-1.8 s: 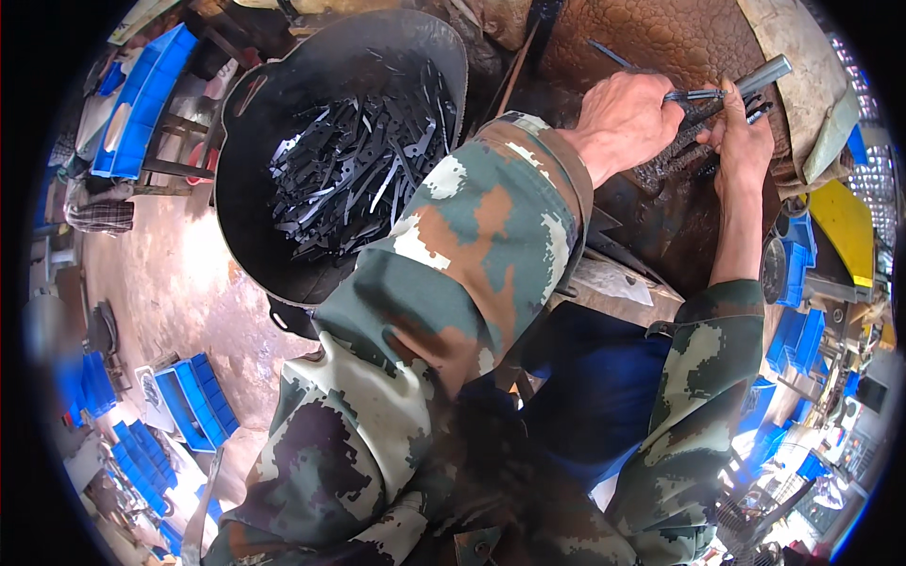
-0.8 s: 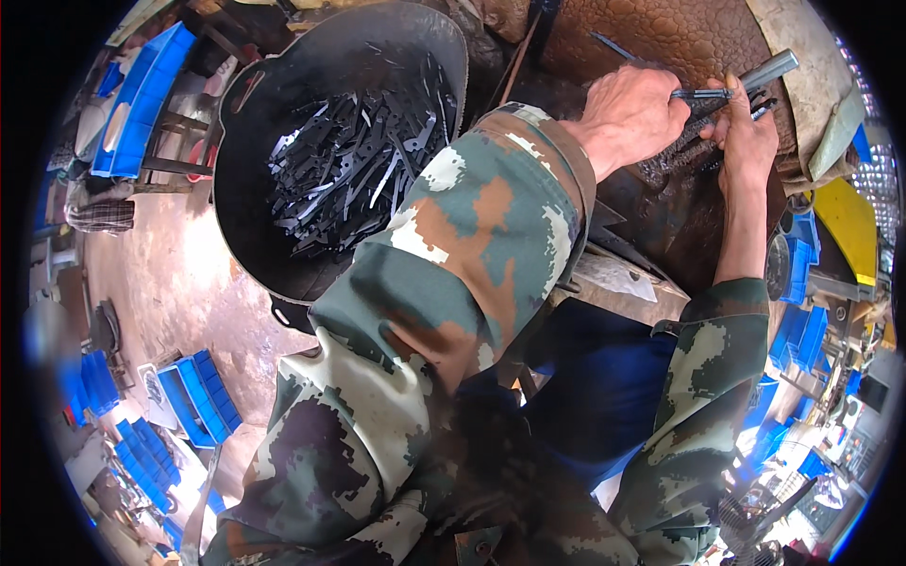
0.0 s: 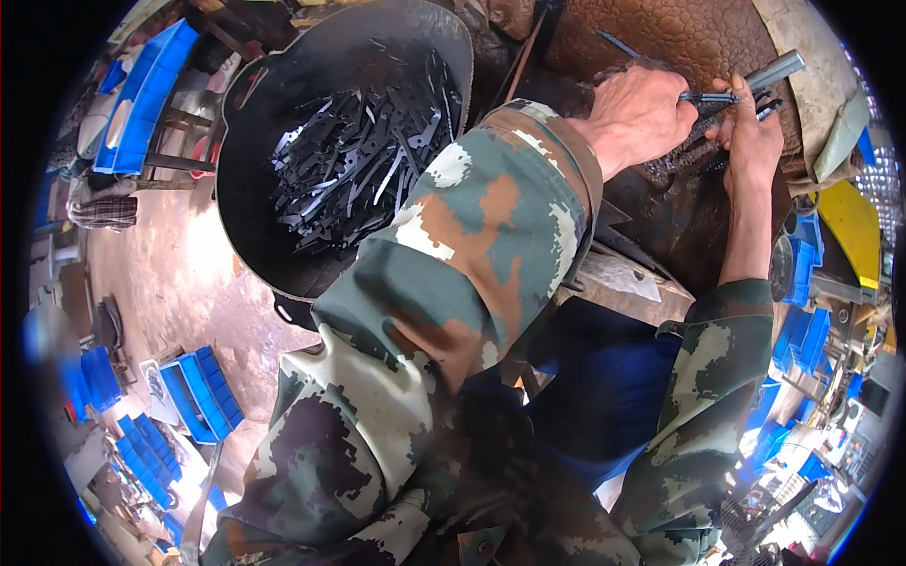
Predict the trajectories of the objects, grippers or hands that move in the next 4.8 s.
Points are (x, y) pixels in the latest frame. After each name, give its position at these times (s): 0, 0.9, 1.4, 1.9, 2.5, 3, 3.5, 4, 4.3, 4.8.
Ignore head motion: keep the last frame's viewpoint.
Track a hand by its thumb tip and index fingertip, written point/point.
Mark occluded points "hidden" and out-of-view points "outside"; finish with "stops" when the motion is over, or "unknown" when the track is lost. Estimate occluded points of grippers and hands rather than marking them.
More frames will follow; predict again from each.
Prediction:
metal clamp jig with rod handle: (731, 96) (729, 96) (729, 97) (730, 97) (731, 97) (731, 95) (733, 95) (714, 232) (627, 279) (635, 263)
large bunch of dark scissor blades: (763, 108) (762, 108) (761, 109) (762, 109) (764, 109) (763, 109) (759, 107) (715, 223) (625, 283) (759, 233)
small bunch of dark scissor blades: (702, 98) (704, 103) (705, 104) (706, 104) (706, 104) (707, 104) (721, 104) (704, 99) (683, 112) (623, 124)
dark scissor blade: (621, 45) (621, 46) (621, 46) (622, 46) (622, 45) (621, 45) (621, 47) (629, 90) (631, 115) (634, 152)
left hand: (683, 110)/(674, 100) (686, 116)/(677, 102) (687, 118)/(678, 105) (686, 117)/(678, 105) (687, 117)/(678, 105) (687, 117)/(679, 104) (702, 115)/(695, 103) (690, 116)/(680, 101) (668, 124)/(658, 105) (613, 135)/(609, 133)
right hand: (734, 80)/(723, 84) (735, 79)/(715, 85) (731, 80)/(718, 88) (730, 80)/(719, 89) (735, 80)/(716, 86) (731, 78)/(718, 89) (730, 80)/(718, 87) (674, 230)/(685, 205) (639, 296)/(629, 267) (746, 208)/(734, 203)

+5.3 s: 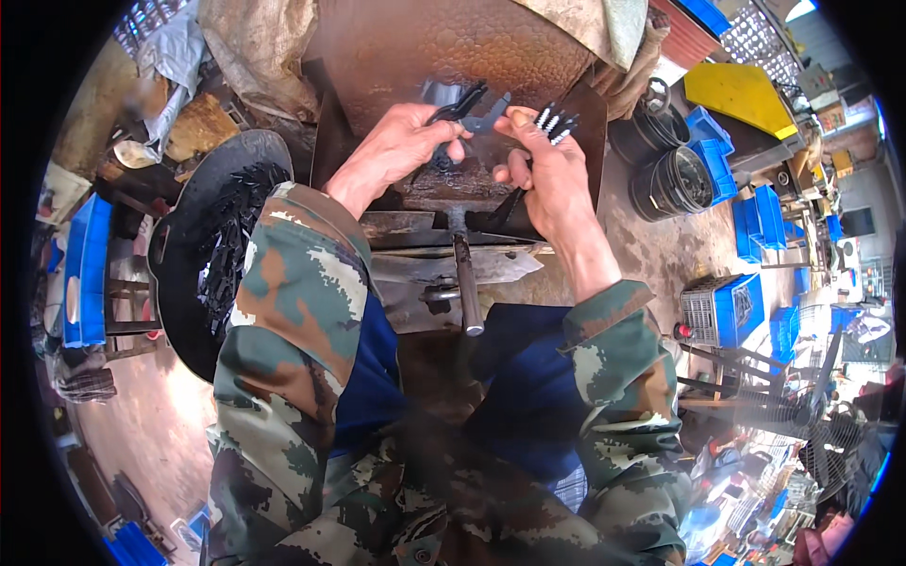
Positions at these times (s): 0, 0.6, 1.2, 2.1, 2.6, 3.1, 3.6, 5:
large bunch of dark scissor blades: (544, 139) (545, 147) (547, 161) (553, 158) (556, 153) (578, 170) (612, 207) (571, 221)
small bunch of dark scissor blades: (450, 112) (430, 102) (431, 146) (426, 104) (459, 129) (449, 172) (538, 280) (501, 271)
dark scissor blade: hidden hidden (436, 153) (445, 97) (472, 110) (517, 137) (564, 167) (546, 187)
dark scissor blade: (481, 120) (512, 138) (533, 176) (490, 159) (479, 146) hidden hidden (405, 164)
left hand: (457, 128)/(462, 137) (427, 118)/(435, 131) (415, 157)/(426, 151) (424, 118)/(422, 119) (461, 143)/(476, 145) (482, 175)/(473, 163) (512, 230)/(523, 230) (479, 245)/(476, 238)
right hand: (522, 118)/(514, 122) (530, 117)/(512, 121) (550, 124)/(520, 132) (527, 140)/(513, 141) (523, 137)/(507, 129) (535, 150)/(515, 133) (575, 189)/(538, 150) (512, 201)/(503, 190)

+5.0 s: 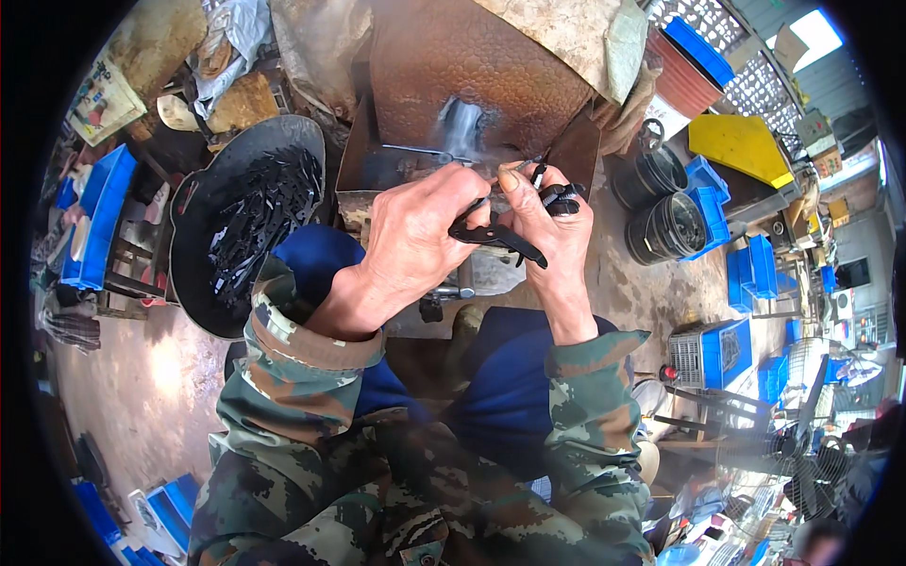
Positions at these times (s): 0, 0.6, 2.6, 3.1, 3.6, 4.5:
small bunch of dark scissor blades: (495, 235) (473, 174) (401, 283) (398, 288) (411, 289) hidden
left hand: (480, 215)/(478, 201) (461, 184)/(460, 182) (416, 284)/(422, 291) (415, 289)/(418, 296) (418, 299)/(428, 312) (465, 50)/(473, 67)
right hand: (510, 178)/(504, 174) (505, 203)/(500, 198) unknown

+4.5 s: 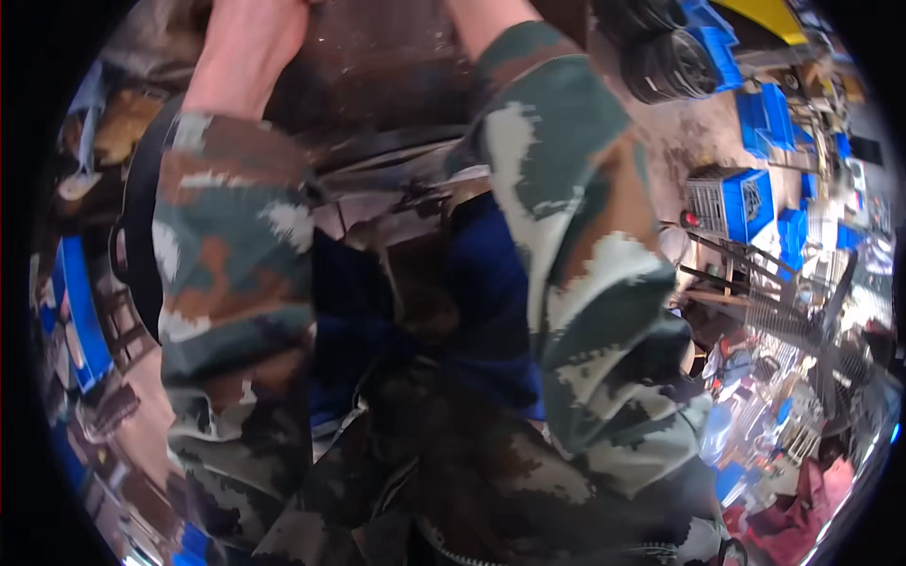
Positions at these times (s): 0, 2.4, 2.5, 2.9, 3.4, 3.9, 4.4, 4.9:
metal clamp jig with rod handle: hidden hidden hidden outside outside outside (435, 162) (418, 151)
large bunch of dark scissor blades: hidden hidden hidden outside outside outside (461, 181) (503, 70)
small bunch of dark scissor blades: hidden hidden hidden outside outside outside outside (357, 33)
dark scissor blade: hidden hidden hidden outside outside (262, 16) (330, 28) (387, 45)
left hand: outside outside outside outside outside outside (362, 1)/(359, 5) (344, 51)/(343, 55)

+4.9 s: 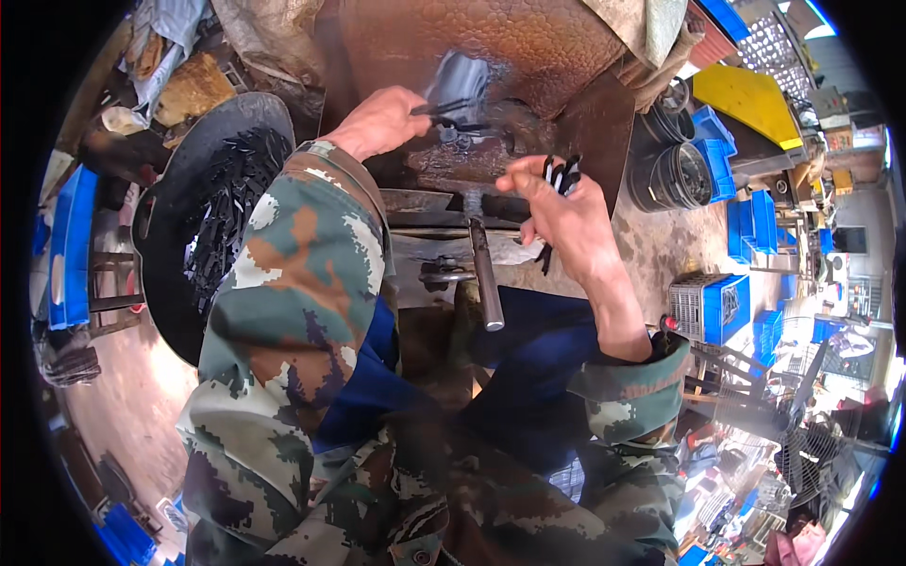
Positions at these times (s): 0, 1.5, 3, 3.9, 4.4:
metal clamp jig with rod handle: (477, 233) (477, 233) (477, 233) (476, 241) (512, 146)
large bunch of dark scissor blades: (561, 184) (582, 168) (596, 165) (503, 275) (554, 175)
small bunch of dark scissor blades: (439, 109) (452, 120) (438, 108) (407, 94) hidden
dark scissor blade: hidden (559, 152) hidden (436, 124) hidden
left hand: (424, 122)/(420, 124) (437, 130)/(444, 122) (429, 124)/(431, 126) (409, 106)/(399, 112) (401, 27)/(402, 34)
right hand: (517, 178)/(509, 177) (587, 136)/(556, 125) (569, 135)/(555, 131) (507, 281)/(481, 244) (495, 173)/(502, 150)

